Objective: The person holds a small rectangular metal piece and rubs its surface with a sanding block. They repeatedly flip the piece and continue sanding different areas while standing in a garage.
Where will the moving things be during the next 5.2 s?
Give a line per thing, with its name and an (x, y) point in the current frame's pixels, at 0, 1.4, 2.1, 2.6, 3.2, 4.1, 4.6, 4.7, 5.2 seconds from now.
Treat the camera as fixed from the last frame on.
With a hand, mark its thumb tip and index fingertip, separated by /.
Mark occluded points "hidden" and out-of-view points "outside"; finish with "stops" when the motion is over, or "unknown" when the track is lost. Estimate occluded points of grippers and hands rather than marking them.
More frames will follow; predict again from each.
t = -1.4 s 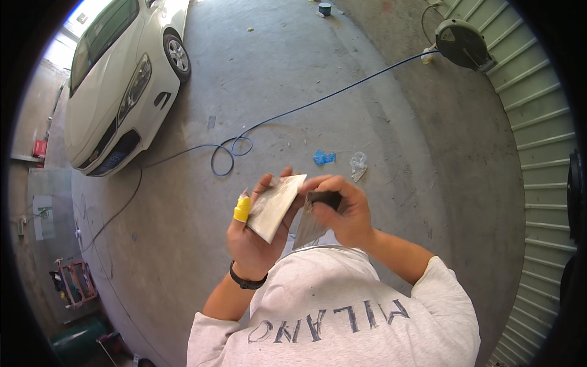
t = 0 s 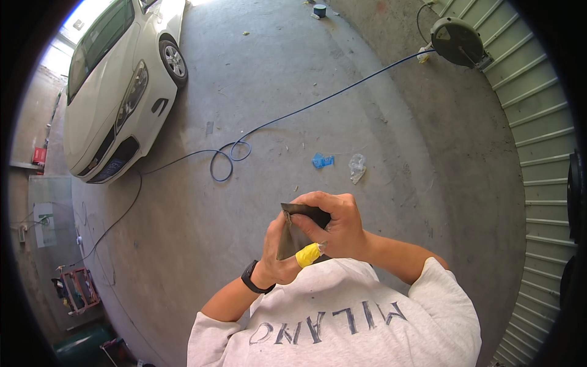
dark rectangular metal scraper: (307, 229) (319, 211) (310, 232) (304, 249) (302, 241) (304, 255) (331, 206) (328, 201) (301, 231)
tan rectangular scraper: (285, 240) (290, 213) (291, 231) (292, 220) (294, 208) (284, 212) (259, 203) (253, 200) (262, 190)
left hand: (319, 251)/(313, 206) (282, 226)/(299, 185) (329, 235)/(310, 196) (324, 231)/(319, 201) (326, 239)/(310, 182) (242, 215)/(299, 181) (255, 201)/(246, 169) (244, 198)/(237, 173) (257, 189)/(248, 179)
right hand: (295, 221)/(296, 210) (309, 188)/(316, 181) (298, 219)/(300, 210) (301, 242)/(297, 231) (298, 238)/(300, 227) (293, 237)/(296, 228) (331, 187)/(328, 168) (334, 185)/(338, 157) (304, 225)/(298, 215)

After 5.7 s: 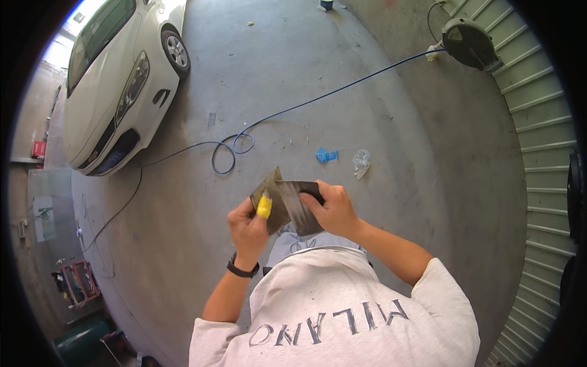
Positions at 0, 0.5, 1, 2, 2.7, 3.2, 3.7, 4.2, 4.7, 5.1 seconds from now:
dark rectangular metal scraper: (301, 206) (269, 210) (241, 198) (224, 67) (225, 22) (227, 1) outside outside outside outside
tan rectangular scraper: (271, 200) (234, 199) (208, 199) (210, 66) (272, 19) outside outside outside outside outside
left hand: (265, 197)/(269, 194) (226, 199)/(227, 191) (199, 199)/(200, 194) (216, 75)/(211, 62) (215, 22)/(218, 20) outside outside outside outside outside
right hand: (302, 194)/(312, 194) (273, 210)/(276, 218) (243, 210)/(246, 213) (229, 72)/(224, 76) (280, 11)/(276, 14) outside outside outside outside outside

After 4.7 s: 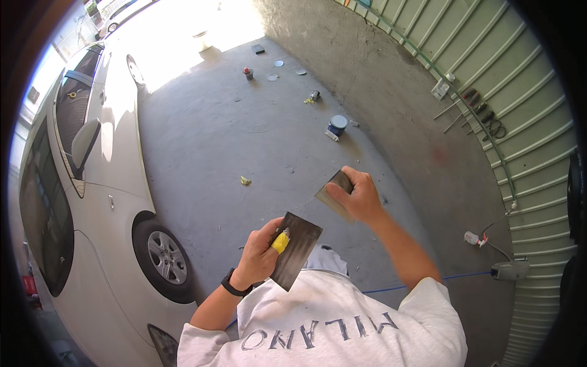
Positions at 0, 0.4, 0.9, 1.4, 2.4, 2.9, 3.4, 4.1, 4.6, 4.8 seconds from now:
dark rectangular metal scraper: (294, 250) (245, 214) (252, 113) (279, 93) (206, 115) (184, 133) (195, 145) (196, 89) (238, 73) (220, 68)
tan rectangular scraper: (337, 195) (257, 163) (286, 101) (301, 80) (228, 94) (203, 102) (171, 111) (240, 70) (256, 72) (250, 86)
left hand: (282, 241)/(291, 224) (236, 201)/(245, 185) (246, 100)/(246, 97) (275, 78)/(279, 85) (200, 108)/(198, 102) (185, 136)/(187, 124) (197, 135)/(198, 132) (188, 85)/(191, 82) (233, 68)/(219, 65) (215, 63)/(208, 62)
right hand: (323, 189)/(343, 190) (249, 170)/(270, 151) (277, 99)/(283, 109) (301, 76)/(299, 76) (239, 104)/(227, 99) (204, 93)/(205, 88) (178, 110)/(169, 92) (239, 63)/(235, 61) (250, 66)/(247, 73) (242, 81)/(243, 83)

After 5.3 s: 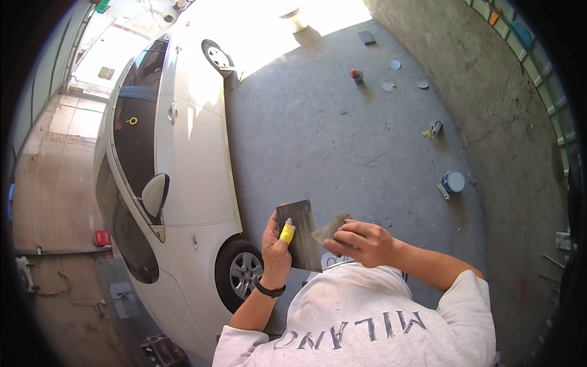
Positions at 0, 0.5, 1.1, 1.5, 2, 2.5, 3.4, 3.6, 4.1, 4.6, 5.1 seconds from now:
dark rectangular metal scraper: (299, 235) (296, 227) (304, 218) (342, 275) (366, 305) (382, 315) outside outside outside outside outside
tan rectangular scraper: (332, 231) (356, 209) (364, 255) (340, 332) outside outside outside outside outside outside outside
left hand: (283, 221)/(282, 204) (284, 215)/(283, 203) (302, 206)/(310, 192) (349, 271)/(361, 268) (373, 305)/(383, 298) (385, 319)/(391, 313) outside outside outside outside outside
right hand: (347, 244)/(337, 239) (363, 191)/(352, 190) (387, 230)/(378, 230) (356, 343)/(355, 336) outside outside outside outside outside outside outside

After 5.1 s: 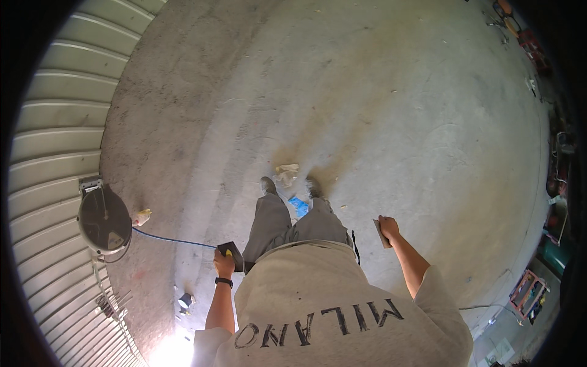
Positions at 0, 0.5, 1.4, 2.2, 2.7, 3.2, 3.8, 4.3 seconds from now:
dark rectangular metal scraper: (231, 257) (248, 247) (237, 343) (246, 350) (248, 339) (252, 351) (257, 346) (246, 335)
tan rectangular scraper: (382, 233) (294, 203) (217, 326) (209, 336) (237, 348) (231, 345) (223, 336) (229, 351)
left hand: (226, 252)/(219, 247) (238, 245)/(229, 230) (237, 344)/(228, 344) (241, 355)/(235, 348) (251, 347)/(248, 339) (248, 356)/(249, 354) (258, 352)/(255, 357) (240, 334)/(239, 334)
right hand: (379, 216)/(378, 223) (287, 185)/(282, 182) (225, 334)/(217, 322) (201, 339)/(213, 337) (233, 349)/(230, 349) (237, 340)/(238, 353) (225, 331)/(225, 338) (226, 348)/(218, 354)

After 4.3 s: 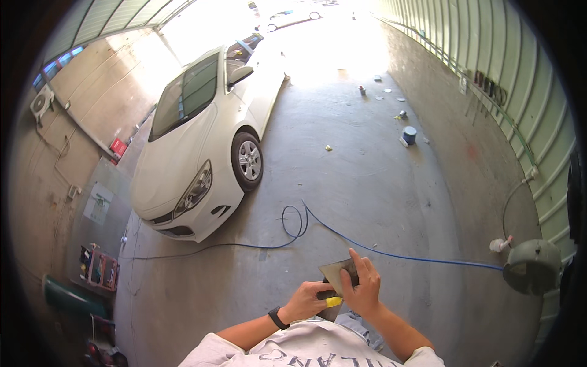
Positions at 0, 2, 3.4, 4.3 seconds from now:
dark rectangular metal scraper: (330, 303) (264, 216) (281, 201) (277, 219)
tan rectangular scraper: (338, 274) (291, 207) (317, 195) (309, 211)
left hand: (337, 301)/(338, 291) (263, 210)/(256, 197) (278, 197)/(286, 192) (273, 214)/(275, 211)
right hand: (344, 273)/(351, 251) (281, 199)/(291, 205) (319, 181)/(312, 190) (313, 209)/(308, 209)

